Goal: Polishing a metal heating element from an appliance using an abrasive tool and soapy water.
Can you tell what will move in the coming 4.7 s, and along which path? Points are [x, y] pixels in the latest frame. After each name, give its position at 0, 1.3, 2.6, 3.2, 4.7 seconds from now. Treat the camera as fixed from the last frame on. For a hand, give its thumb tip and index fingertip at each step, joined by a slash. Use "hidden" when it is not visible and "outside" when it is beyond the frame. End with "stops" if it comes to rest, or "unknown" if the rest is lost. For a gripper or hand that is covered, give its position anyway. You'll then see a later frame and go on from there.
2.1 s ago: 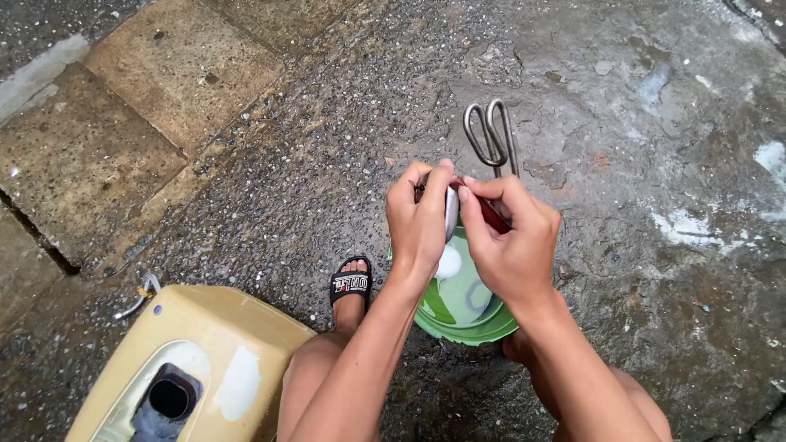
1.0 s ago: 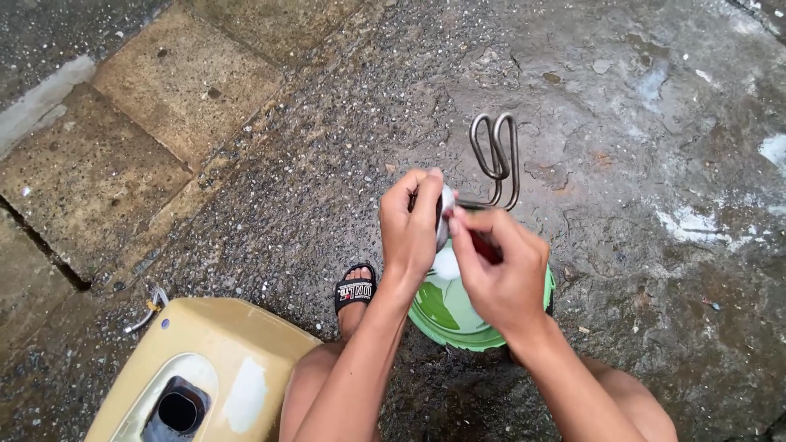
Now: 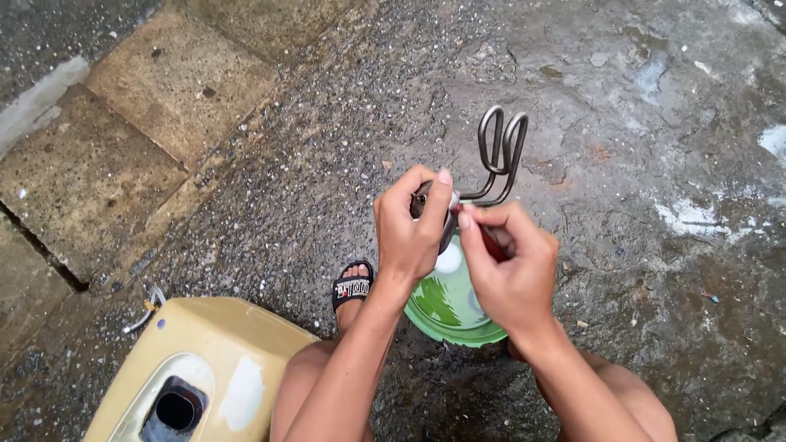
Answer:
metal heating element with looped tube: [489, 188] [505, 180] [509, 178] [532, 189] [508, 188]
dark red abrasive strip: [491, 238] [485, 227] [504, 194] [491, 214] [461, 202]
left hand: [445, 176]/[450, 204] [442, 177]/[450, 208] [423, 175]/[454, 198] [396, 161]/[428, 165] [397, 167]/[426, 176]
right hand: [467, 218]/[464, 215] [466, 205]/[459, 205] [498, 199]/[482, 195] [447, 220]/[466, 216] [467, 209]/[456, 192]

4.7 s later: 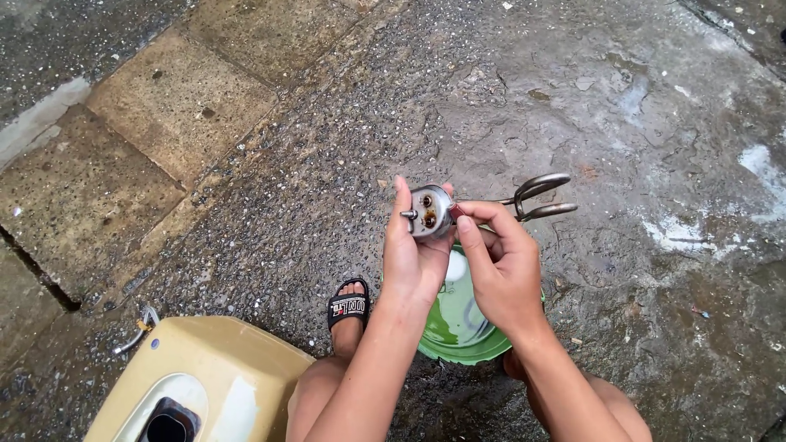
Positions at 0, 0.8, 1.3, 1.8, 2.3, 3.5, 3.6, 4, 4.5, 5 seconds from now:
metal heating element with looped tube: [501, 201] [521, 195] [511, 205] [501, 197] [506, 201] [503, 203] [505, 203] [501, 203] [515, 194] [507, 201]
dark red abrasive strip: [457, 214] [473, 205] [471, 223] [490, 244] [481, 249] [483, 228] [487, 225] [482, 248] [482, 235] [481, 240]
left hand: [396, 181]/[423, 190] [482, 206]/[452, 187] [428, 187]/[440, 211] [434, 189]/[446, 204] [426, 189]/[444, 198] [429, 194]/[448, 196] stops
right hand: [463, 220]/[452, 205] [484, 206]/[465, 196] [462, 219]/[453, 199] [463, 220]/[458, 211] [458, 226]/[458, 220] [474, 221]/[471, 217] [475, 222]/[471, 215] [459, 224]/[457, 222] [464, 213]/[461, 214] [464, 219]/[461, 220]

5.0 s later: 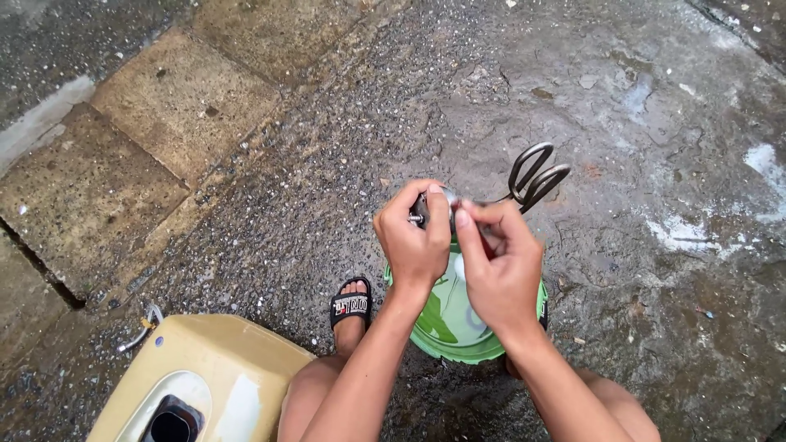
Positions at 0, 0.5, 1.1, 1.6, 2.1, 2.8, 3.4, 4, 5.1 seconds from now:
metal heating element with looped tube: [510, 196] [504, 196] [518, 186] [524, 191] [526, 195] [510, 202] [510, 201] [519, 195] [505, 194]
dark red abrasive strip: [483, 236] [487, 244] [477, 214] [478, 216] [460, 199] [480, 248] [481, 247] [484, 228] [483, 235]

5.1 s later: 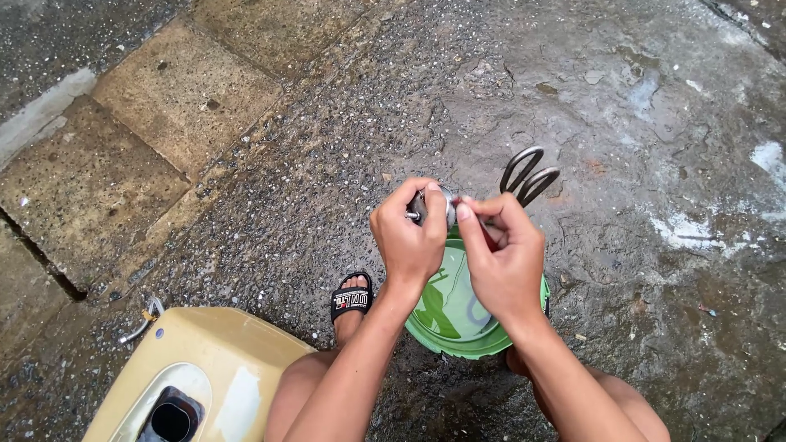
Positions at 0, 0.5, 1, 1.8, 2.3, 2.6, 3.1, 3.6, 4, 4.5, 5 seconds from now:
metal heating element with looped tube: [507, 189] [510, 198] [493, 191] [449, 212] [443, 202] [436, 204] [434, 213] [431, 216] [436, 221] stops
dark red abrasive strip: [485, 231] [468, 205] [488, 226] [451, 256] [485, 220] [474, 231] [473, 234] [468, 234] [472, 226] [477, 235] [472, 237]
left hand: [433, 190]/[443, 196] [439, 191]/[452, 193] [432, 183]/[424, 160] [426, 179]/[423, 170] [427, 182]/[406, 166] [421, 178]/[414, 165] [416, 173]/[410, 159] [418, 174]/[412, 161] [421, 171]/[420, 159] [424, 175]/[424, 163] [422, 177]/[422, 166]
right hand: [464, 210]/[463, 212] [475, 217]/[457, 204] [465, 221]/[464, 214] [431, 261]/[429, 246] [475, 216]/[463, 191] [460, 215]/[456, 185] [450, 217]/[445, 206] [448, 216]/[440, 208] [458, 207]/[448, 197] [455, 215]/[447, 208] [452, 220]/[444, 213]

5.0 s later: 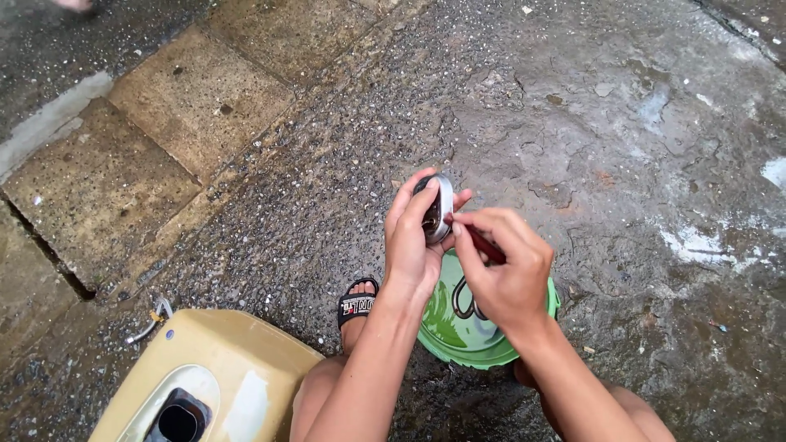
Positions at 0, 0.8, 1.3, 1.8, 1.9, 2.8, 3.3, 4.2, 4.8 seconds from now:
metal heating element with looped tube: [443, 227] [445, 230] [442, 226] [444, 229] [438, 221] [400, 205] [385, 219] [392, 188] [389, 203]
dark red abrasive strip: [481, 242] [484, 235] [482, 240] [496, 237] [496, 235] [472, 250] [463, 255] [460, 260] [458, 263]
left hand: [432, 181]/[431, 171] [433, 181]/[429, 170] [432, 185]/[429, 174] [414, 180]/[409, 166] [407, 176]/[401, 161] [380, 171]/[371, 152] [349, 175]/[344, 164] [362, 152]/[359, 140] [356, 162]/[354, 145]
right hand: [462, 224]/[454, 217] [466, 215]/[457, 205] [464, 224]/[455, 216] [504, 216]/[485, 211] [506, 211]/[486, 211] [445, 317]/[445, 324] [469, 260]/[455, 246] [456, 320]/[447, 316] [455, 273]/[446, 252]

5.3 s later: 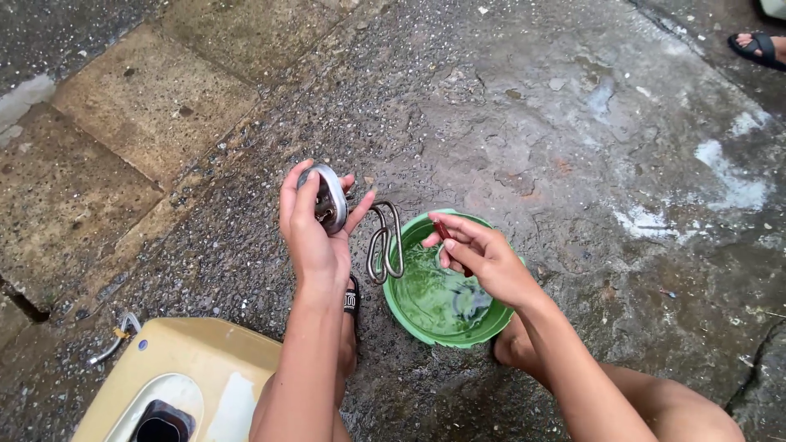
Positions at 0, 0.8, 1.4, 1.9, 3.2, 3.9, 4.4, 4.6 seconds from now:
metal heating element with looped tube: [354, 214] [403, 206] [441, 200] [441, 204] [448, 207] [444, 208] stops
dark red abrasive strip: [448, 239] [469, 215] [467, 197] [478, 204] [484, 201] [479, 201] [481, 213] [488, 219]
left hand: [309, 171]/[306, 160] [353, 169]/[350, 161] [416, 159]/[415, 144] [423, 164]/[417, 148] [420, 164]/[419, 152] stops
right hand: [450, 243]/[431, 214] [477, 205]/[454, 200] [457, 205]/[453, 182] [452, 202]/[455, 181] [462, 195]/[460, 182] [457, 197]/[453, 184] [459, 203]/[454, 202] [458, 208]/[452, 201]

